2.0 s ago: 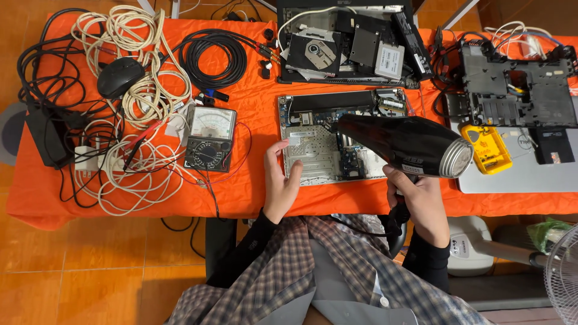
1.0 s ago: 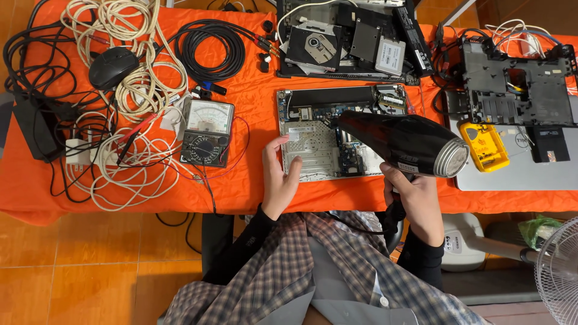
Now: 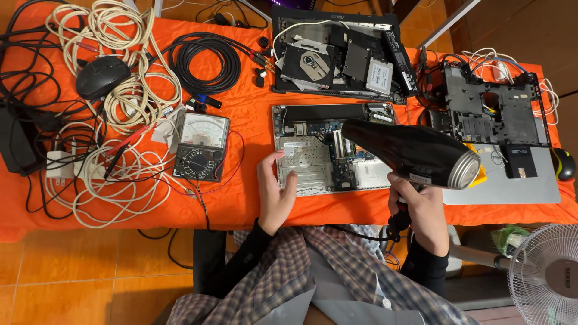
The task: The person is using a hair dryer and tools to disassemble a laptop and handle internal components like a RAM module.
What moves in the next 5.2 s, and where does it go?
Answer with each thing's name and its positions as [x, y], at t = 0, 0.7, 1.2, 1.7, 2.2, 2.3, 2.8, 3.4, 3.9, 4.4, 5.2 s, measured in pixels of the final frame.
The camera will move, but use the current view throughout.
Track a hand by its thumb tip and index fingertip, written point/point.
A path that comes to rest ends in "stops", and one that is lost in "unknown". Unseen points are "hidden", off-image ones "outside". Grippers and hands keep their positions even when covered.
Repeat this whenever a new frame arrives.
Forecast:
black hair dryer: [416, 156] [410, 149] [413, 158] [423, 166] [426, 171] [427, 173] [424, 177] [422, 166] [401, 159] [391, 153] [402, 155]
left hand: [292, 173]/[281, 155] [289, 171]/[278, 153] [286, 170]/[276, 153] [293, 173]/[282, 158] [297, 173]/[285, 156] [297, 173]/[286, 156] [297, 174]/[285, 157] [299, 172]/[287, 156] [295, 103]/[287, 90] [279, 99]/[275, 89] [292, 100]/[290, 91]
right hand: [392, 178]/[391, 186] [386, 172]/[387, 179] [387, 179]/[389, 184] [401, 189]/[403, 194] [400, 194]/[403, 202] [400, 195]/[404, 203] [400, 198]/[403, 204] [401, 189]/[403, 196] [397, 188]/[391, 183] [393, 180]/[389, 187] [398, 185]/[393, 186]

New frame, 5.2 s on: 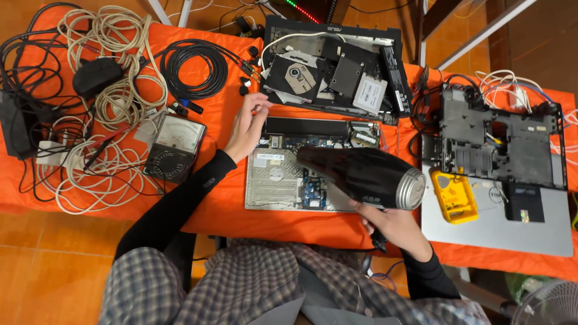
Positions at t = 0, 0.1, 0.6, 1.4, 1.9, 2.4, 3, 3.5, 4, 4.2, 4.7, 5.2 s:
black hair dryer: [366, 176] [365, 177] [354, 190] [371, 191] [356, 191] [313, 162] [303, 177] [321, 221] [408, 246] [432, 253] [453, 241] [418, 186]
left hand: [263, 109]/[263, 99] [263, 109]/[264, 99] [264, 109]/[266, 102] [267, 110]/[268, 101] [260, 109]/[267, 102] [253, 102]/[263, 97] [252, 102]/[263, 97] [252, 103]/[262, 98] [252, 110]/[262, 106] [254, 115]/[264, 113] [252, 109]/[261, 104] [242, 96]/[250, 92]
right hand: [356, 207]/[353, 207] [354, 207]/[350, 204] [344, 219]/[342, 216] [357, 230]/[356, 223] [337, 217]/[341, 218] [299, 190]/[300, 188] [293, 208]/[292, 201] [317, 256]/[312, 247] [386, 269]/[385, 269] [404, 275]/[406, 280] [419, 258]/[419, 262] [389, 204]/[391, 211]

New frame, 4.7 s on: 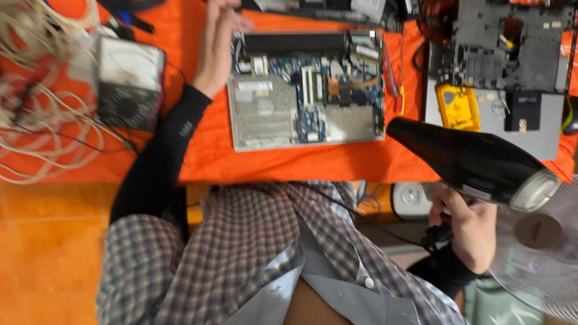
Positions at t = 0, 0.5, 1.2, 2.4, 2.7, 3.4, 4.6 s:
black hair dryer: [480, 166] [455, 94] [446, 0] [445, 74] [464, 70] [455, 82] outside
left hand: [229, 23]/[239, 14] [213, 3]/outside outside outside unknown
right hand: [441, 187]/[440, 189] [414, 133]/[414, 141] [399, 79]/[400, 82] [409, 123]/[404, 125] [417, 118]/[416, 122] [404, 134]/[405, 135] [370, 56]/[369, 78]

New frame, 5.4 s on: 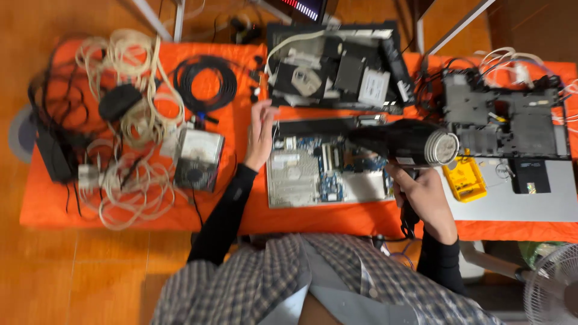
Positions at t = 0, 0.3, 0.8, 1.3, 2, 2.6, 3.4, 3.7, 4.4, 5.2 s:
black hair dryer: [411, 143] [385, 134] [247, 81] [217, 59] [236, 64] stops
green RAM module with white label: [379, 125] [379, 125] [379, 125] [379, 125] [378, 114] [350, 111] [344, 118] stops
left hand: [269, 112]/[270, 102] [254, 136]/[249, 122] [288, 181]/[258, 150] [243, 170]/[222, 148] [307, 121]/[311, 102] [345, 121]/[344, 91] [348, 128]/[348, 107] [348, 127]/[347, 98] [346, 126]/[350, 101] [345, 127]/[350, 102]
right hand: [390, 168]/[390, 177] [368, 160]/[369, 163] [237, 60]/[240, 76] [210, 68]/[213, 74] [387, 119]/[396, 109] [369, 110]/[364, 105] [355, 129]/[361, 111] [351, 132]/[362, 116] [352, 133]/[364, 121] [352, 134]/[365, 124]

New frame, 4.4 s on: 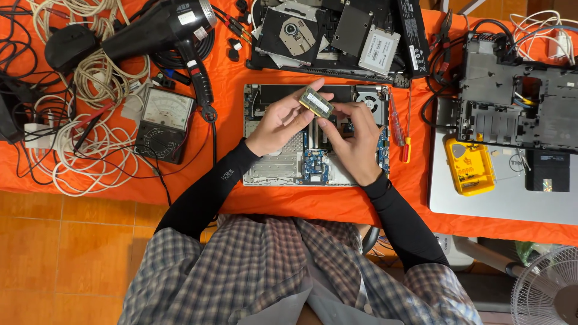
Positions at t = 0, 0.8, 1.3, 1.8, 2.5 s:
right hand: [321, 122]/[335, 109] [321, 123]/[336, 112] [320, 123]/[339, 113] [322, 121]/[336, 108] [333, 120]/[337, 114]

